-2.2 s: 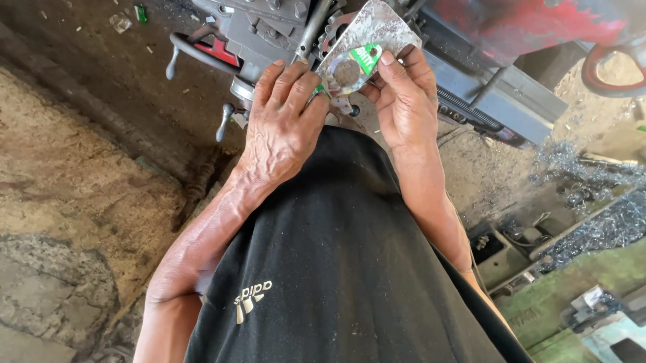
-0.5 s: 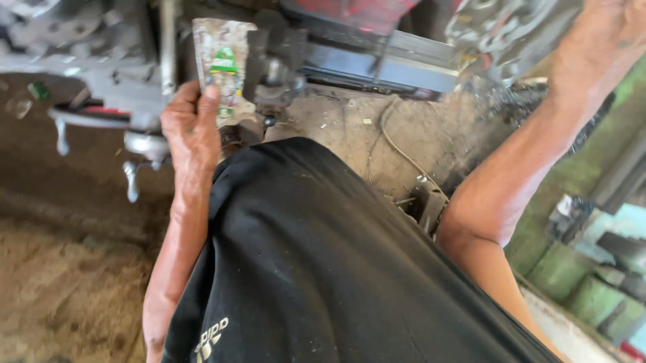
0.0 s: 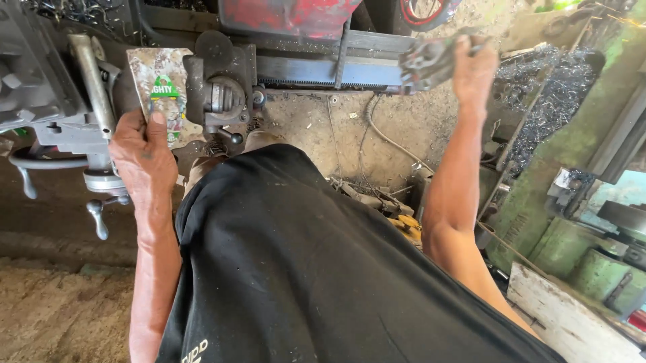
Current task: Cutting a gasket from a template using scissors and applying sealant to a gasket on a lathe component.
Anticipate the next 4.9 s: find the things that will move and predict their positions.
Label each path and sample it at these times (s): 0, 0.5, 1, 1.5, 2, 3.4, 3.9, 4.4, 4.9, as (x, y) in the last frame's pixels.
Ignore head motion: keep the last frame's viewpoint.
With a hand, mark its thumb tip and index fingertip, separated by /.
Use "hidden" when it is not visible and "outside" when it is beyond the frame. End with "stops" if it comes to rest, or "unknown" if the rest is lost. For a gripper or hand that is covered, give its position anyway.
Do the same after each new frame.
worn flat metal plate: (164, 93) (160, 91) (167, 117) (165, 119) (157, 113) stops
gray metal carburetor assembly: (436, 63) (373, 36) (369, 39) (363, 32) stops
left hand: (159, 109)/(157, 145) (161, 120)/(141, 117) (163, 148)/(140, 144) (162, 137)/(133, 123) (138, 140)/(125, 129) (131, 141)/(121, 128) (135, 150)/(130, 139) (147, 145)/(136, 134) (156, 148)/(133, 133)
right hand: (466, 38)/(456, 42) (391, 12)/outside (380, 17)/(409, 12) (419, 68)/(416, 57) (185, 83)/(178, 67) (158, 67)/(181, 84) (166, 132)/(130, 79) (163, 134)/(134, 83) (158, 132)/(143, 82)

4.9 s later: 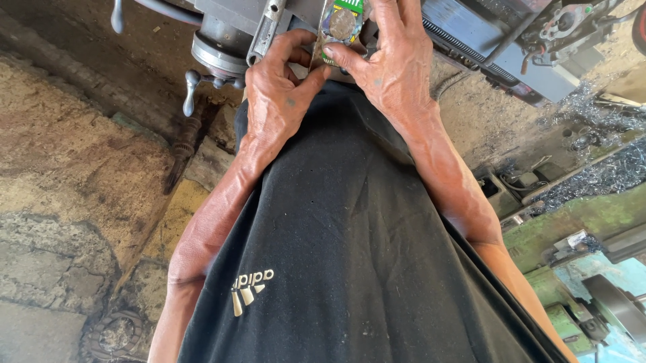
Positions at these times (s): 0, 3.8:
green printed cardboard gasket: (342, 24) (345, 7)
left hand: (325, 66)/(314, 38) (336, 9)/outside
right hand: (327, 46)/outside (444, 17)/(439, 17)

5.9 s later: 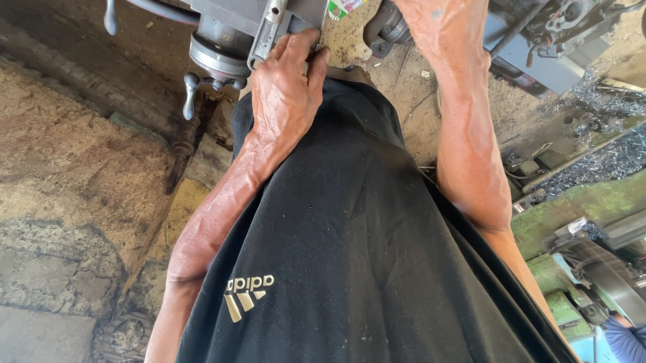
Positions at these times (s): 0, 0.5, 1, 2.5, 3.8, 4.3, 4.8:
left hand: (324, 51)/(316, 37) (330, 47)/(322, 27) (329, 47)/(335, 11) outside unknown

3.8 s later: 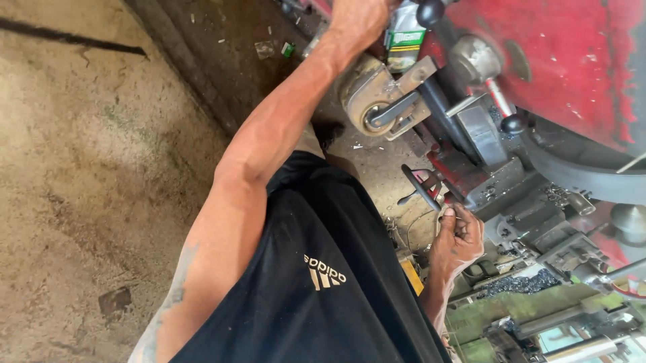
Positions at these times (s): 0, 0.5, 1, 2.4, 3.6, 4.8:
green printed cardboard gasket: hidden hidden hidden (552, 276) (561, 270) (550, 248)
right hand: (453, 213)/(459, 209) (447, 218)/(453, 213) (454, 225)/(458, 220) (521, 277)/(555, 284) (562, 268)/(576, 266) (540, 278)/(565, 275)

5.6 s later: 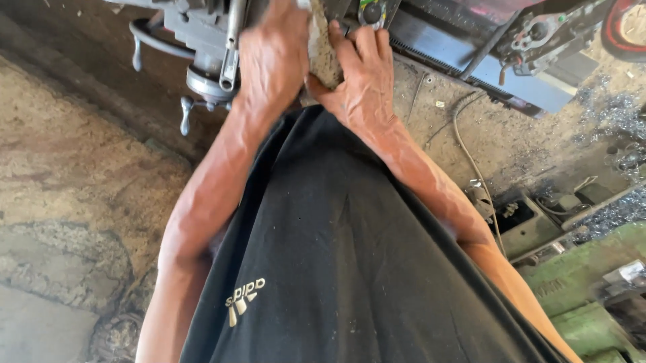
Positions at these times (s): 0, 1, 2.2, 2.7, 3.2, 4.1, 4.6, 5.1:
worn flat metal plate: (320, 45) (314, 52) (314, 39) (313, 41) (314, 42) (306, 37) stops
left hand: (297, 22)/(303, 28) (288, 48)/(286, 55) outside/(282, 1) (280, 14)/(284, 33) unknown
right hand: (312, 67)/(334, 27) (310, 79)/(331, 27) (312, 83)/(332, 27) stops

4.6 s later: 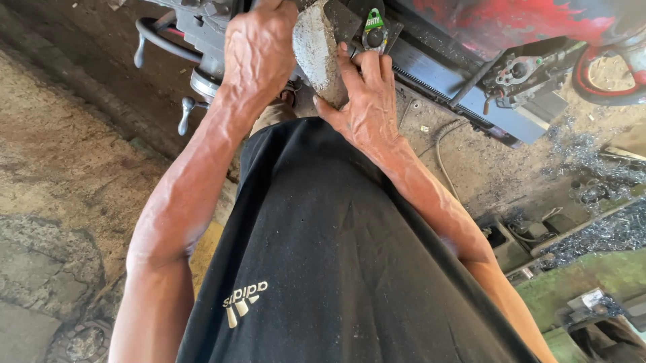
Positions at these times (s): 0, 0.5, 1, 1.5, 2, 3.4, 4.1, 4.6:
green printed cardboard gasket: (373, 33) (373, 33) (373, 33) (373, 33) (373, 33) (373, 33) (396, 36) (267, 8)
worn flat metal plate: (317, 52) (317, 54) (316, 51) (311, 37) (311, 47) (317, 62) stops
left hand: (259, 25)/(278, 27) (277, 51)/(283, 53) (290, 70)/(293, 74) (317, 68)/(322, 66) (314, 91)/(321, 90) (292, 103)/(291, 120) (210, 138)/(203, 131) outside
right hand: (316, 97)/(341, 47) (316, 97)/(342, 46) (317, 96)/(342, 44) (323, 92)/(338, 49) (336, 91)/(342, 48) (379, 45)/(399, 23) (397, 39)/(407, 24) (298, 23)/(307, 19)

